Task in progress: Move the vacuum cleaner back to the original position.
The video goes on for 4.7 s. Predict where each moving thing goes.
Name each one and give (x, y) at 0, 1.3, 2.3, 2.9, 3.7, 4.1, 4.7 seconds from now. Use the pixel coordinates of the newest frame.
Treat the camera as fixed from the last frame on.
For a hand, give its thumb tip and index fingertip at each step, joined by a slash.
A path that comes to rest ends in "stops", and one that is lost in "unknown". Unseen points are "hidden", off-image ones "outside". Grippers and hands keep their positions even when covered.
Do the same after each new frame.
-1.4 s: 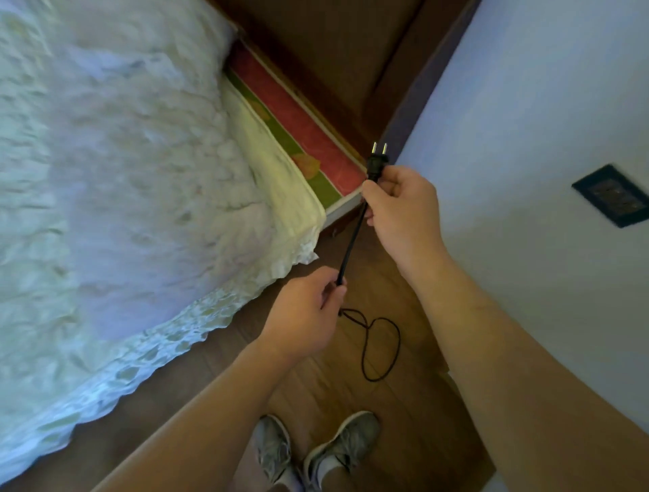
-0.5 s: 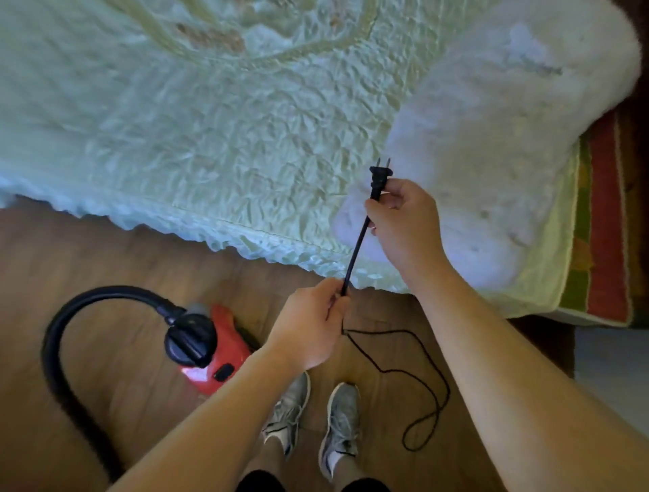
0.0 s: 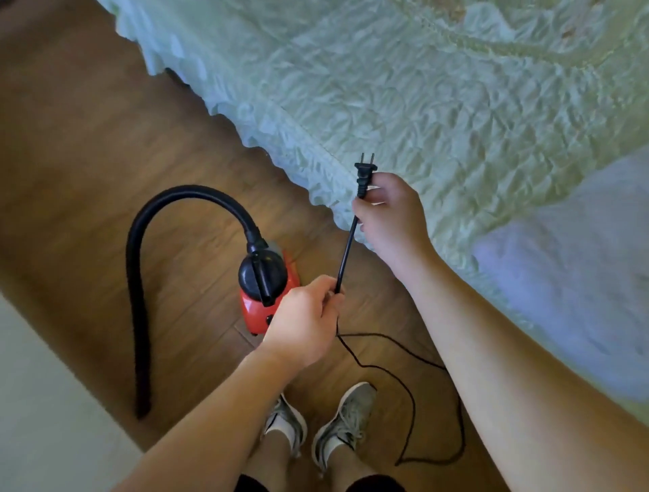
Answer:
black power cord with plug: (364, 174) (245, 236) (252, 251) stops
left hand: (339, 293)/(345, 293) (260, 298)/(263, 302) (266, 308)/(269, 312) (251, 296)/(250, 292) (220, 220)/(225, 197) (209, 211)/(214, 188) (187, 225)/(191, 214)
right hand: (357, 199)/(356, 181) (247, 252)/(247, 232) (254, 267)/(252, 250) (254, 266)/(254, 248) (255, 267)/(255, 263) (255, 267)/(255, 264) (255, 267)/(250, 270)

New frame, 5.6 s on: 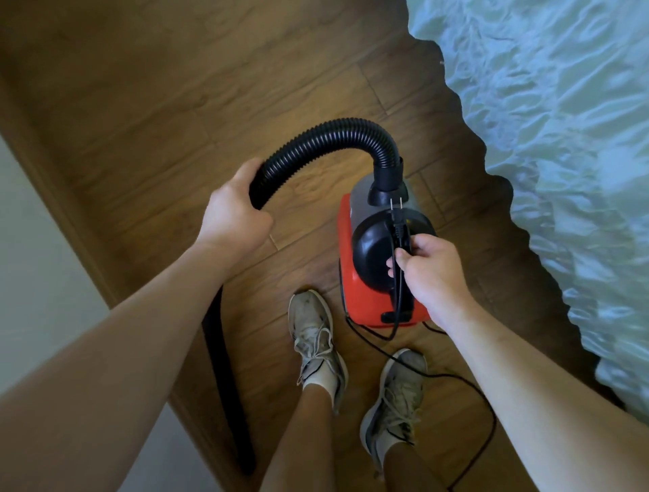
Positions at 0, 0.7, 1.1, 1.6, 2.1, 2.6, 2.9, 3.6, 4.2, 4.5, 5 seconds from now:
red and black vacuum cleaner with hose: (380, 256) (370, 256) (360, 240) (330, 219) (285, 169) hidden hidden hidden hidden hidden hidden
black power cord with plug: (399, 220) (391, 212) (381, 190) (343, 138) outside hidden hidden hidden hidden hidden hidden
left hand: (263, 213)/(264, 155) (261, 267)/(246, 202) (260, 266)/(238, 226) (221, 229)/(199, 199) (49, 145)/(10, 101) unknown
right hand: (402, 252)/(389, 252) (391, 247)/(379, 247) (379, 227)/(367, 227) (349, 187)/(336, 194) (317, 82)/(291, 105) unknown

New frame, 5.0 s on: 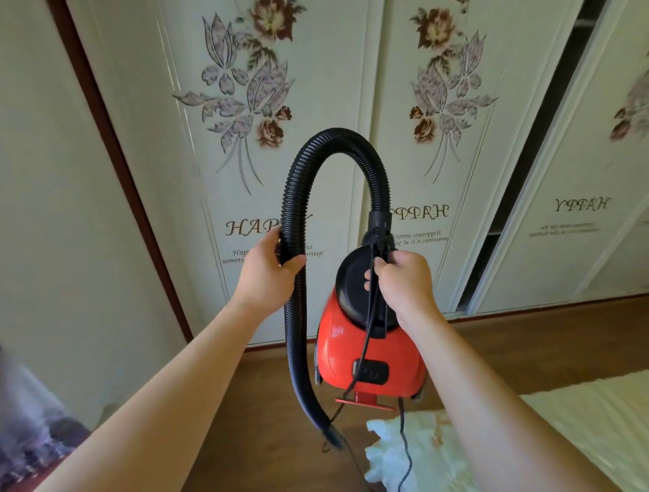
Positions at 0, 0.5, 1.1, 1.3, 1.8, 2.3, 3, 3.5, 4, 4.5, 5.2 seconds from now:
red and black vacuum cleaner with hose: (369, 327) (345, 263) (395, 232) (415, 219) (460, 210) (517, 212) (615, 210) outside outside outside outside
black power cord with plug: (381, 241) (369, 204) (421, 189) (440, 179) (496, 177) (566, 186) outside outside outside outside outside
left hand: (300, 255)/(299, 241) (308, 208)/(308, 199) (375, 185)/(377, 176) (396, 177)/(397, 169) (454, 172)/(459, 162) (524, 174)/(529, 165) (619, 172)/(628, 163) outside outside outside outside
right hand: (381, 260)/(370, 265) (368, 219)/(359, 222) (417, 198)/(410, 200) (436, 188)/(430, 191) (490, 188)/(482, 189) (557, 195)/(548, 198) outside/(646, 195) outside outside outside outside

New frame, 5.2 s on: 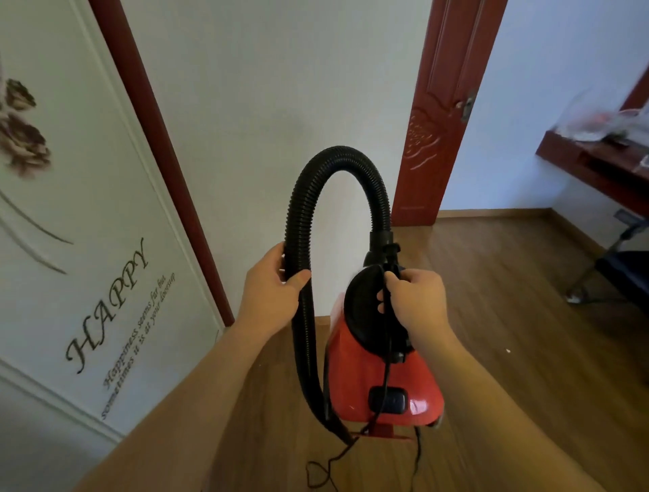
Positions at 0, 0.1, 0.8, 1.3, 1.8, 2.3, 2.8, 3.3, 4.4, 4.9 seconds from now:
red and black vacuum cleaner with hose: (379, 349) (374, 315) (329, 214) (319, 194) (298, 206) (267, 239) (246, 258) (240, 304) (249, 355) (247, 363)
black power cord with plug: (390, 254) (384, 233) (322, 166) (299, 156) (262, 183) (224, 233) (209, 269) (218, 324) (235, 376) (237, 382)
left hand: (307, 268)/(302, 245) (310, 248)/(306, 227) (274, 178)/(266, 167) (263, 166)/(250, 156) (245, 202)/(232, 198) (218, 259)/(207, 261) (223, 287)/(219, 289) (237, 340)/(236, 339) (252, 389)/(252, 390) (256, 394)/(256, 397)
right hand: (390, 276)/(379, 286) (385, 254)/(376, 264) (329, 182)/(325, 191) (304, 170)/(306, 178) (270, 195)/(276, 199) (236, 238)/(245, 242) (221, 270)/(231, 265) (227, 318)/(231, 307) (241, 368)/(245, 361) (241, 372)/(244, 366)

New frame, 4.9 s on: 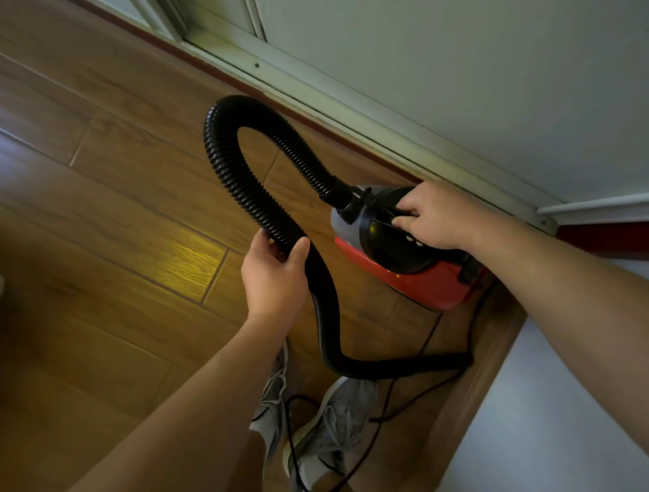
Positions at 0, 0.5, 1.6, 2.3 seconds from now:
red and black vacuum cleaner with hose: (406, 246) (409, 248) (410, 261) (395, 298)
black power cord with plug: (369, 200) (383, 198) (386, 204) (386, 204)
left hand: (300, 236)/(295, 233) (310, 238)/(299, 225) (295, 280)/(283, 261) (273, 332)/(266, 305)
right hand: (391, 220)/(405, 232) (405, 220)/(414, 231) (423, 221)/(431, 190) (448, 308)/(468, 263)

